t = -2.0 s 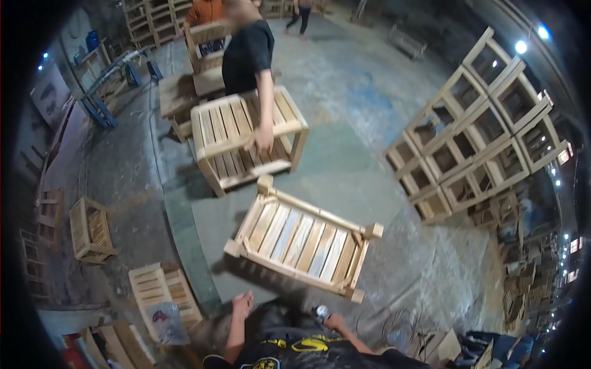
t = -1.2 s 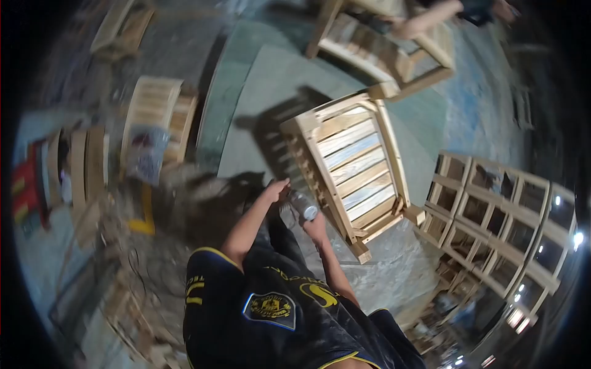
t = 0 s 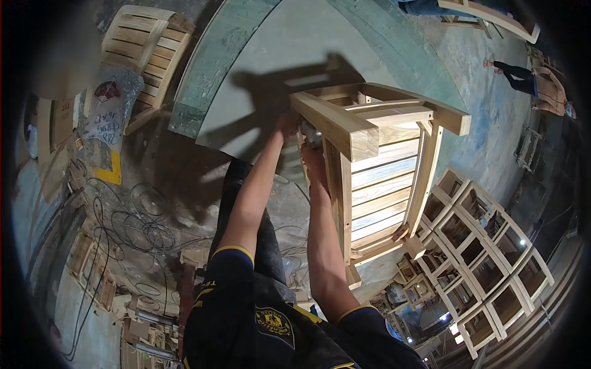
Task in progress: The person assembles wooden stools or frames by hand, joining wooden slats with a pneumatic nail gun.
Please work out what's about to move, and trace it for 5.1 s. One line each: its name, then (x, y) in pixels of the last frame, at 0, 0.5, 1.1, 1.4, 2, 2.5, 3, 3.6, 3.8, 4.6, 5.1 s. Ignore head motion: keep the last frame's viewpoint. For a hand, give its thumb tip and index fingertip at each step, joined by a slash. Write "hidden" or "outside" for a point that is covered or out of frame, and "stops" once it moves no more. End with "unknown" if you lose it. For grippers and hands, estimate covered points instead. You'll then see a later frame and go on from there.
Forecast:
silver pneumatic screw gun: (311, 136) (310, 156) (317, 197) (318, 188) (316, 180) (314, 219) (316, 228) (308, 228) (307, 227) (302, 222) (270, 136)
left hand: (300, 118)/(299, 123) (287, 144)/(291, 149) (310, 166)/(312, 170) (311, 164)/(314, 168) (285, 170)/(286, 171) (307, 184)/(305, 189) (319, 195)/(318, 201) (320, 199)/(320, 196) (318, 197)/(319, 196) (208, 185)/(209, 185) (197, 222)/(201, 221)
right hand: (307, 147)/(314, 145) (301, 170)/(301, 169) (310, 210)/(312, 205) (313, 204)/(314, 199) (310, 194)/(311, 192) (307, 233)/(307, 227) (308, 234)/(308, 229) (311, 225)/(306, 222) (310, 224)/(307, 222) (311, 212)/(311, 211) (257, 151)/(260, 146)

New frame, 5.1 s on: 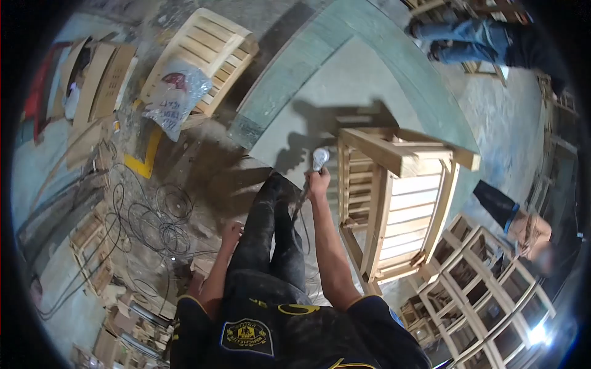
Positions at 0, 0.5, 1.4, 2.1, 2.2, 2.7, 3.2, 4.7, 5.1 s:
slatted wooden stool: (399, 203) (399, 203) (424, 225) (406, 189) (407, 191) (430, 215) (432, 219) (445, 229) (443, 227)
silver pneumatic screw gun: (319, 161) (295, 93) stops
left hand: (238, 225)/(241, 225) (233, 255)/(235, 252) (381, 231)/(385, 216) (451, 176)/(428, 168) (450, 176)/(427, 168) (477, 167)/(469, 150) (475, 163)/(461, 154) (470, 159)/(463, 141) (473, 157)/(458, 148)
right hand: (310, 170)/(313, 166) (297, 118)/(307, 107) (454, 300)/(459, 295) (406, 241)/(409, 239) (409, 247)/(408, 245) (461, 273)/(450, 271) (461, 269)/(450, 271) (458, 273)/(456, 271) (456, 271)/(445, 267)

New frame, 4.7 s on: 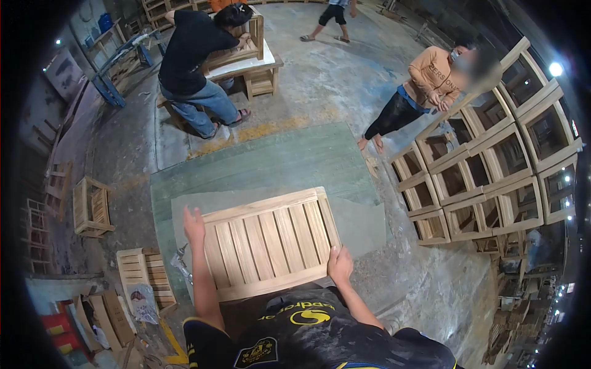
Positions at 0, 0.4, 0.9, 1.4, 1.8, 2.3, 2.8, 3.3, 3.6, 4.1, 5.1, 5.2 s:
slatted wooden stool: (268, 244) (267, 244) (267, 246) (283, 220) (317, 162) (322, 141) (321, 165) stops
left hand: (197, 212)/(189, 210) (200, 207)/(196, 214) (194, 232)/(194, 235) (210, 227)/(221, 226) (262, 154)/(258, 160) (268, 132)/(259, 132) (255, 300)/(252, 301) (285, 268)/(286, 271) (270, 287)/(268, 288) (280, 268)/(280, 271) (332, 336)/(327, 334) (341, 340)/(337, 337)
right hand: (336, 245)/(344, 241) (341, 243)/(341, 248) (342, 240)/(340, 246) (358, 197)/(356, 208) (375, 162)/(375, 169) (376, 166)/(378, 168) (347, 226)/(362, 223) (352, 216)/(364, 211) (339, 245)/(347, 244) (356, 341)/(353, 342) (338, 368)/(334, 368) outside

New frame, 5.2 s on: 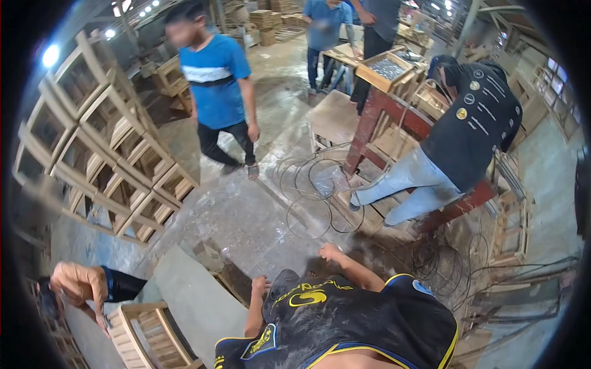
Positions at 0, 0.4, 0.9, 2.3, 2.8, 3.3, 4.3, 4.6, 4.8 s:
left hand: (265, 277)/(268, 278) (279, 239)/(276, 242) (286, 156)/(283, 160) (351, 93)/(353, 96) (347, 108)/(346, 111) (363, 45)/(365, 49) (379, 50)/(380, 52) stops
right hand: (317, 253)/(321, 254) (339, 242)/(341, 246) (337, 120)/(341, 120) (381, 58)/(380, 60) (380, 58)/(380, 59) (379, 58)/(379, 60) (385, 34)/(387, 38) outside (360, 5)/outside

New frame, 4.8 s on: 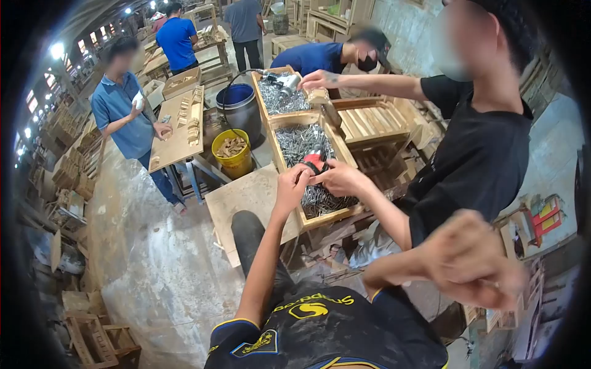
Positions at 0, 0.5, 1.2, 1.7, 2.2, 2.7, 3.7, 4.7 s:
left hand: (308, 171)/(311, 172) (306, 170)/(309, 160) (305, 171)/(310, 169) (304, 171)/(310, 169) (306, 172)/(311, 169) (318, 181)/(319, 179) (304, 171)/(307, 172) (304, 172)/(308, 176)
right hand: (466, 292)/(479, 265) (322, 208)/(326, 209) (325, 206)/(330, 211) (322, 206)/(325, 209) (324, 206)/(328, 209) (324, 207)/(329, 211) (326, 112)/(323, 108) (342, 24)/(346, 24)

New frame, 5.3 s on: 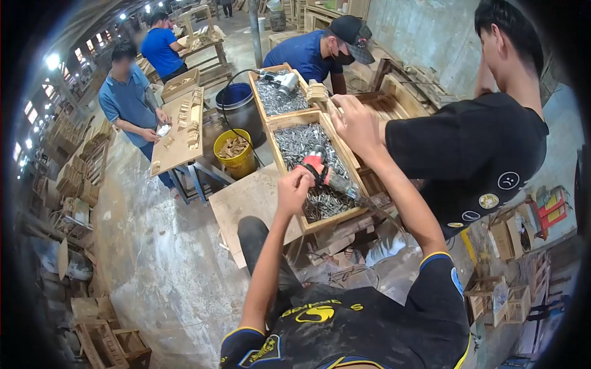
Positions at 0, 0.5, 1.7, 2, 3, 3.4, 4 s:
left hand: (307, 176)/(311, 180) (313, 180)/(314, 182) (310, 181)/(313, 184) (307, 180)/(313, 182) (305, 179)/(311, 181) (301, 122)/(295, 117) (294, 125)/(284, 116)
right hand: (334, 113)/(337, 102) (340, 168)/(342, 160) (305, 239)/(315, 227) (304, 228)/(315, 228) (303, 222)/(318, 228) stops

